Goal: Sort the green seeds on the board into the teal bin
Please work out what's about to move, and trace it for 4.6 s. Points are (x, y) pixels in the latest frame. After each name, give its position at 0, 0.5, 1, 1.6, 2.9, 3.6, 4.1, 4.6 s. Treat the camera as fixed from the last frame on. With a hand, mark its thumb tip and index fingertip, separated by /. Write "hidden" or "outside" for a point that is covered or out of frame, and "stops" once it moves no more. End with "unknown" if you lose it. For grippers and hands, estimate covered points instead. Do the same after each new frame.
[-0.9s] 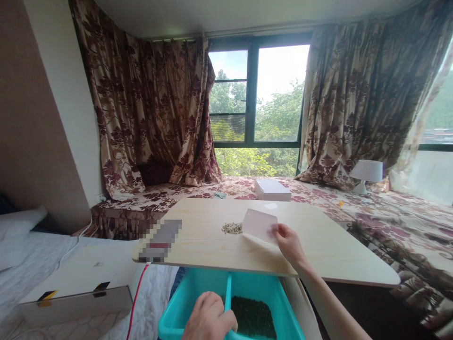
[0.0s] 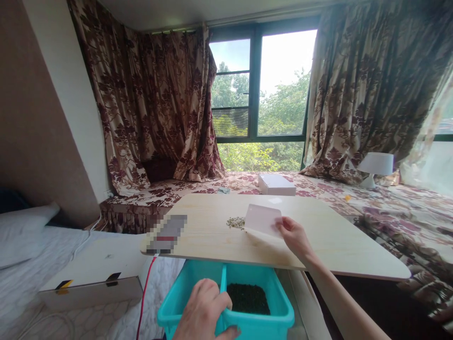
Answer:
white plastic scraper: (263, 221) (261, 221) (259, 220) (257, 222) (254, 230) (279, 220) (272, 217) (269, 220)
teal two-compartment bin: (226, 300) (225, 300) (224, 300) (224, 300) (219, 300) (241, 303) (244, 301) (243, 305)
left hand: (227, 327)/(226, 312) (225, 330)/(226, 313) (226, 333)/(225, 314) (224, 330)/(225, 313) (222, 326)/(221, 311) (252, 336)/(242, 314) (244, 307)/(242, 314) unknown
right hand: (275, 221)/(273, 222) (273, 221)/(272, 223) (271, 221)/(270, 222) (268, 220)/(267, 222) (268, 227)/(266, 230) (292, 220)/(289, 221) (283, 219)/(280, 219) (280, 219)/(278, 221)

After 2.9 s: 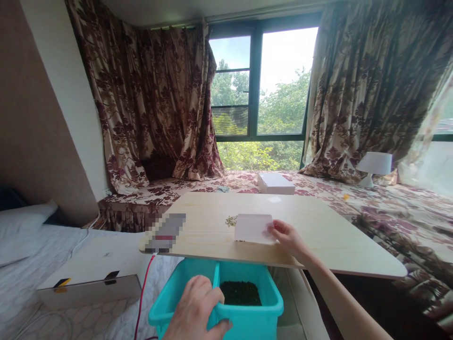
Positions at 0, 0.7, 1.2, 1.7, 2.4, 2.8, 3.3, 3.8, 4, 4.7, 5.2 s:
white plastic scraper: (254, 229) (278, 219) (272, 216) (269, 218) (268, 216) (269, 218) (268, 219) (265, 220) (266, 221) (268, 226) (263, 227)
teal two-compartment bin: (218, 297) (241, 301) (243, 298) (242, 303) (242, 309) (237, 308) (233, 306) (229, 304) (229, 304) (228, 304) (225, 303)
left hand: (221, 323)/(221, 308) (252, 332)/(241, 311) (243, 305)/(242, 311) unknown
right hand: (267, 225)/(266, 228) (291, 219)/(289, 220) (282, 217)/(280, 218) (279, 217)/(278, 219) (279, 218)/(278, 219) (279, 218)/(279, 219) (279, 218)/(279, 219) (278, 219)/(277, 220) (279, 220)/(277, 222) (282, 225)/(280, 225) (275, 226)/(273, 227)

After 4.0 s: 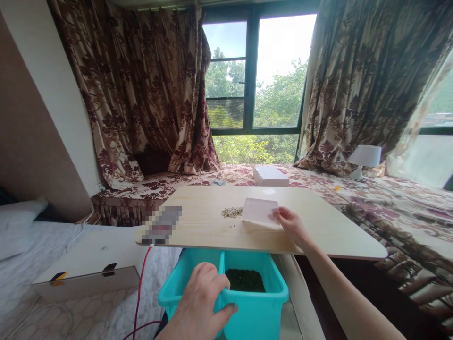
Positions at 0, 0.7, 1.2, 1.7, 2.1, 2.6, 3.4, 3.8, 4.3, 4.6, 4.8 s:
white plastic scraper: (260, 212) (262, 216) (257, 217) (255, 215) (246, 219) (270, 209) (265, 209) stops
teal two-compartment bin: (224, 288) (223, 288) (221, 287) (220, 286) (217, 286) (246, 287) stops
left hand: (228, 306)/(228, 295) (228, 304)/(227, 296) (227, 305)/(224, 294) (226, 305)/(224, 293) (223, 303)/(220, 292) (258, 315)/(243, 294) (245, 295)/(244, 297) (255, 311)/(242, 299) (246, 296)/(244, 298) (253, 309)/(244, 298) (250, 303)/(244, 298)
right hand: (273, 210)/(271, 212) (275, 215)/(274, 215) (269, 216)/(267, 217) (267, 214)/(265, 214) (258, 217)/(255, 218) (282, 209)/(279, 209) (276, 208)/(274, 208) (273, 208)/(272, 209) stops

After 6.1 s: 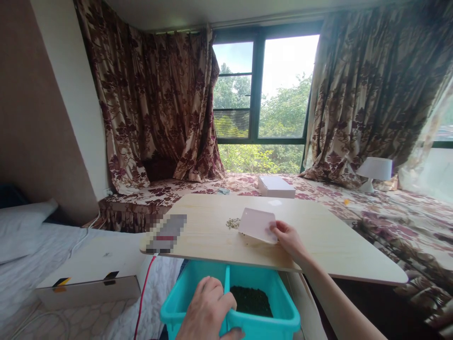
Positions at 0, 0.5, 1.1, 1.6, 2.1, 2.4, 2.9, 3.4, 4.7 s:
white plastic scraper: (258, 226) (262, 242) (268, 223) (264, 223) (269, 225) (264, 225) stops
teal two-compartment bin: (230, 301) (222, 299) (240, 306) (239, 307) (238, 304) (237, 306) (236, 305) (235, 304) (229, 303)
left hand: (237, 334)/(230, 312) (229, 328)/(225, 309) (253, 332)/(239, 316) (250, 332)/(239, 316) (249, 334)/(237, 315) (247, 339)/(237, 314) outside/(236, 314) outside/(236, 315) (235, 331)/(233, 314)
right hand: (270, 225)/(268, 225) (277, 237)/(274, 238) (280, 222)/(277, 223) (278, 223)/(274, 222) (282, 225)/(279, 224) (278, 224)/(275, 223) stops

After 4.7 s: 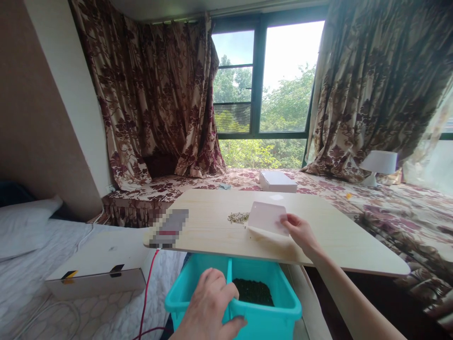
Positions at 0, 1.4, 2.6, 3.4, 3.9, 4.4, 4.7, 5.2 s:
white plastic scraper: (268, 218) (260, 222) (263, 221) (280, 215) (274, 216) (270, 216) (273, 218) (272, 221)
teal two-compartment bin: (233, 294) (227, 294) (255, 296) (234, 293) (224, 292) stops
left hand: (239, 320)/(236, 304) (232, 317)/(231, 303) (269, 334)/(256, 303) (240, 322)/(234, 304) (227, 319)/(227, 303) (227, 317)/(227, 301) stops
right hand: (280, 218)/(278, 218) (274, 220)/(271, 221) (273, 220)/(272, 220) (291, 217)/(290, 216) (285, 216)/(283, 215) stops

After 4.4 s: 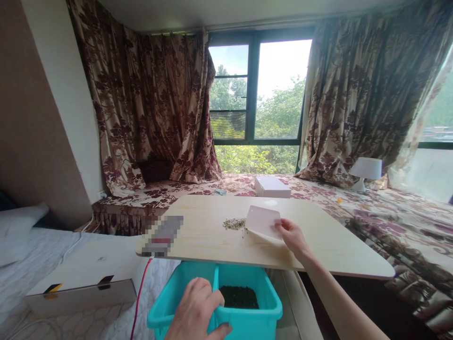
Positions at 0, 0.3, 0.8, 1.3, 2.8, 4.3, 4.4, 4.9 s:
white plastic scraper: (263, 222) (266, 224) (264, 227) (266, 227) (243, 244) (260, 221) stops
teal two-compartment bin: (217, 300) (216, 301) (216, 303) (215, 302) (198, 307) (231, 306) stops
left hand: (219, 327)/(220, 310) (221, 326)/(220, 311) (221, 325)/(221, 311) (221, 323)/(220, 310) (205, 327)/(203, 313) (239, 333)/(234, 314) stops
right hand: (274, 221)/(273, 222) (277, 223)/(276, 223) (275, 223)/(274, 223) (277, 226)/(275, 226) (258, 238)/(256, 238) (270, 220)/(269, 220) stops

